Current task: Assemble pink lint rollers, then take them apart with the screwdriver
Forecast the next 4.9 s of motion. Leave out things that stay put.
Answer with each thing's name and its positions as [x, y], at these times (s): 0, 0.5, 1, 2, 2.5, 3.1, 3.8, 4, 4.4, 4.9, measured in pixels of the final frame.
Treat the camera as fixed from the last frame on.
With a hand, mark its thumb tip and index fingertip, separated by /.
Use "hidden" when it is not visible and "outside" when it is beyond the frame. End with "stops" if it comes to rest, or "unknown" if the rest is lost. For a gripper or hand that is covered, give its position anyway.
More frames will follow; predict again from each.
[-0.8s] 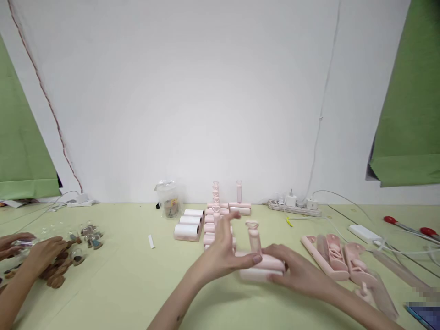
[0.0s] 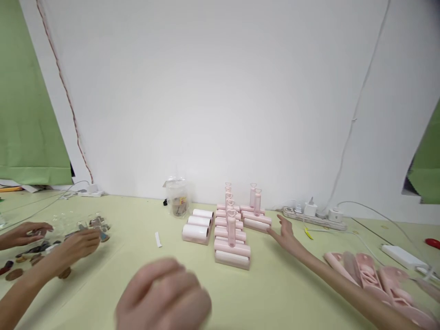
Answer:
white lint roll: [195, 232] [197, 231] [207, 256] [343, 273] [323, 308] outside [272, 287] [275, 284] [290, 300] [295, 308]
translucent pink roller cover: [195, 240] [197, 241] [208, 270] [298, 282] [308, 278] stops
round pink end cap: hidden hidden hidden [325, 273] [321, 281] [315, 293] [254, 253] [255, 255] hidden hidden
round pink end cap: hidden hidden hidden outside outside outside outside outside [318, 329] outside
left hand: [210, 273]/[212, 261] [201, 244]/[183, 221] [202, 242]/[194, 235] [278, 277]/[260, 250] [309, 310]/[295, 277] outside/[294, 279] [262, 260]/[253, 254] [264, 262]/[255, 256] [266, 265]/[272, 276] [275, 274]/[303, 299]

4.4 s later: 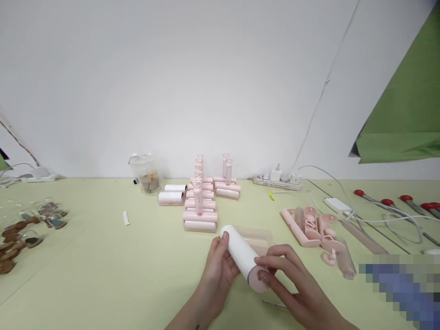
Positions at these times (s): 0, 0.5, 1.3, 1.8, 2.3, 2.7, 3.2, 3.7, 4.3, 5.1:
white lint roll: [243, 257] [247, 261] [248, 262] [229, 263] [223, 257] [221, 254] [220, 258] [231, 263] [230, 274] [244, 294]
round pink end cap: [259, 279] [259, 288] [259, 281] [234, 292] [225, 288] [223, 284] [227, 286] hidden hidden hidden
pink roller frame: [298, 228] [298, 228] [298, 228] [298, 228] [291, 227] [281, 223] [239, 264] [244, 266] [246, 280] [263, 295]
left hand: [226, 231]/[231, 239] [234, 237]/[255, 253] [231, 237]/[246, 244] [220, 232]/[234, 250] [209, 226]/[231, 251] [206, 225]/[226, 246] [207, 230]/[226, 244] [244, 248]/[230, 231] [241, 308]/[243, 261] [244, 308]/[245, 289]
right hand: [267, 271]/[255, 262] [266, 290]/[259, 275] [264, 276]/[252, 255] [269, 240]/[260, 227] [288, 219]/[283, 214] [282, 216]/[277, 213] [239, 241]/[233, 241] [241, 243]/[235, 237] [256, 278]/[251, 274] [262, 301]/[264, 310]

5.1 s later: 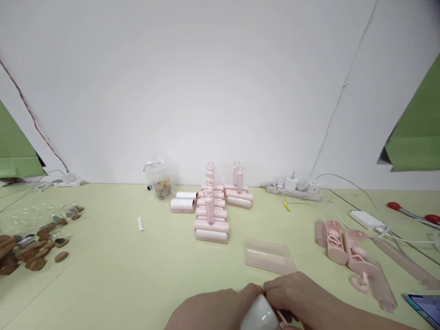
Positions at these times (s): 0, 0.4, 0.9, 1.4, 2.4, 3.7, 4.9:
white lint roll: [260, 315] [259, 314] [256, 271] [264, 263] [262, 274] [266, 278] [268, 281]
translucent pink roller cover: [269, 257] [269, 257] [269, 269] [268, 278] [261, 283] [262, 287] [273, 295]
pink roller frame: [282, 319] [281, 315] [271, 265] [263, 250] [262, 262] [264, 266] [276, 272]
translucent pink handle tube: [320, 233] [320, 233] [320, 233] [320, 233] [293, 224] [264, 249] [273, 246]
left hand: outside/[260, 310] outside/[259, 311] [273, 286]/[251, 236] [259, 282]/[239, 238] [254, 282]/[246, 249] [256, 283]/[247, 249] [292, 238]/[270, 246]
right hand: [280, 325]/outside [291, 329]/[289, 325] [273, 270]/[260, 249] [269, 256]/[258, 247] [295, 225]/[302, 229] [269, 248]/[272, 251] [302, 223]/[301, 220]

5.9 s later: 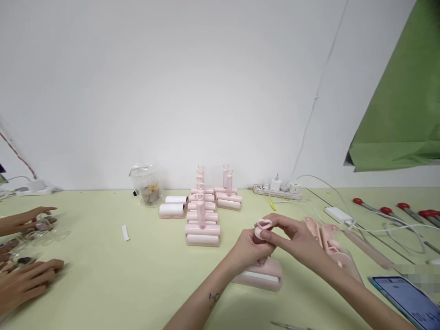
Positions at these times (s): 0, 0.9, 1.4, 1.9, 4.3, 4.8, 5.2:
white lint roll: [260, 277] [259, 278] [263, 281] [263, 285] [229, 210] stops
translucent pink roller cover: [258, 283] [257, 285] [263, 288] [262, 291] [229, 214] stops
pink roller frame: [263, 268] [263, 270] [265, 271] [267, 274] [229, 203] stops
translucent pink handle tube: [261, 246] [258, 247] [260, 248] [261, 255] [229, 191] stops
pink handle cap with loop: [262, 228] [260, 224] [261, 227] [262, 234] [230, 178] stops
white lint roll: [172, 209] [172, 209] [172, 209] [172, 209] [172, 211] [164, 226] [176, 303]
translucent pink roller cover: [172, 215] [172, 215] [172, 215] [172, 215] [171, 219] [162, 237] [179, 318]
white lint roll in translucent cover: [176, 200] [176, 200] [176, 200] [176, 200] [175, 202] [168, 213] [192, 276]
left hand: [273, 247]/[264, 252] [280, 254]/[265, 252] [262, 221]/[261, 234] [267, 236]/[262, 248] [179, 218]/[176, 191] [171, 229]/[164, 212] [186, 326]/[182, 260]
right hand: [260, 232]/[263, 233] [252, 231]/[233, 226] [248, 238]/[237, 232] [253, 250]/[241, 238] [271, 240]/[269, 218] unknown

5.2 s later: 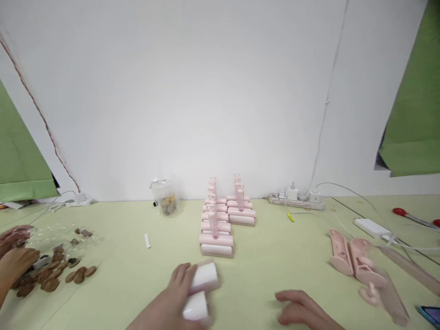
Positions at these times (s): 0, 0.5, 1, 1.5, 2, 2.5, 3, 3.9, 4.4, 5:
white lint roll: [192, 308] [262, 285] [276, 279] [287, 304] [287, 303] [303, 286] [352, 256] [293, 323] [267, 284] [287, 306]
translucent pink roller cover: [195, 323] [262, 302] [267, 279] [267, 289] [247, 279] [239, 292] [225, 275] stops
white lint roll in translucent cover: [203, 277] [270, 260] stops
round pink end cap: hidden hidden hidden hidden [263, 282] [287, 294] [331, 259] outside [291, 295] hidden
round pink end cap: hidden hidden hidden hidden hidden hidden outside [264, 281] [241, 265] [284, 327]
left hand: outside/[198, 267] [269, 316]/[246, 265] [274, 250]/[260, 248] [270, 253]/[251, 255] [241, 239]/[240, 246] [229, 284]/[231, 261] [308, 318]/[321, 303] [259, 277]/[271, 280] [250, 281]/[245, 261] outside/[279, 317]

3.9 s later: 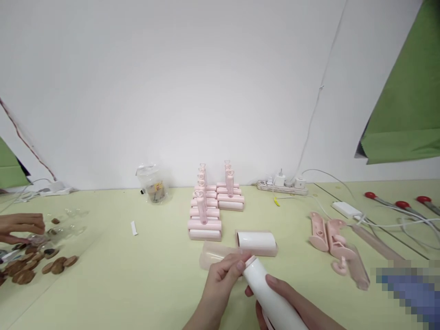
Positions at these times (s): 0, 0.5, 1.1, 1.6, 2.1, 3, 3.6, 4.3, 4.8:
white lint roll: [273, 296] [251, 264] [269, 282] [248, 281] [224, 261] [237, 270] [238, 276] [257, 309] [253, 293]
round pink end cap: [267, 321] [274, 274] hidden hidden hidden hidden hidden hidden hidden
round pink end cap: [249, 262] [227, 249] [265, 302] [244, 320] [225, 293] [232, 307] hidden hidden hidden
pink roller frame: [318, 232] [318, 232] [318, 232] [318, 232] [294, 217] [249, 294] [252, 299] [280, 311] [274, 302]
left hand: [244, 260]/[255, 261] [236, 264]/[232, 245] [262, 311]/[262, 294] [247, 247]/[242, 238] [216, 237]/[224, 233] [234, 246]/[240, 240] [259, 304]/[247, 243] outside/[268, 303] outside/[265, 270]
right hand: [261, 271]/[248, 293] [280, 248]/[259, 251] [268, 308]/[265, 247] [268, 262]/[266, 218] [306, 204]/[302, 210] [248, 243]/[249, 247] [260, 265]/[257, 265] [288, 311]/[278, 316] [272, 290]/[269, 281]

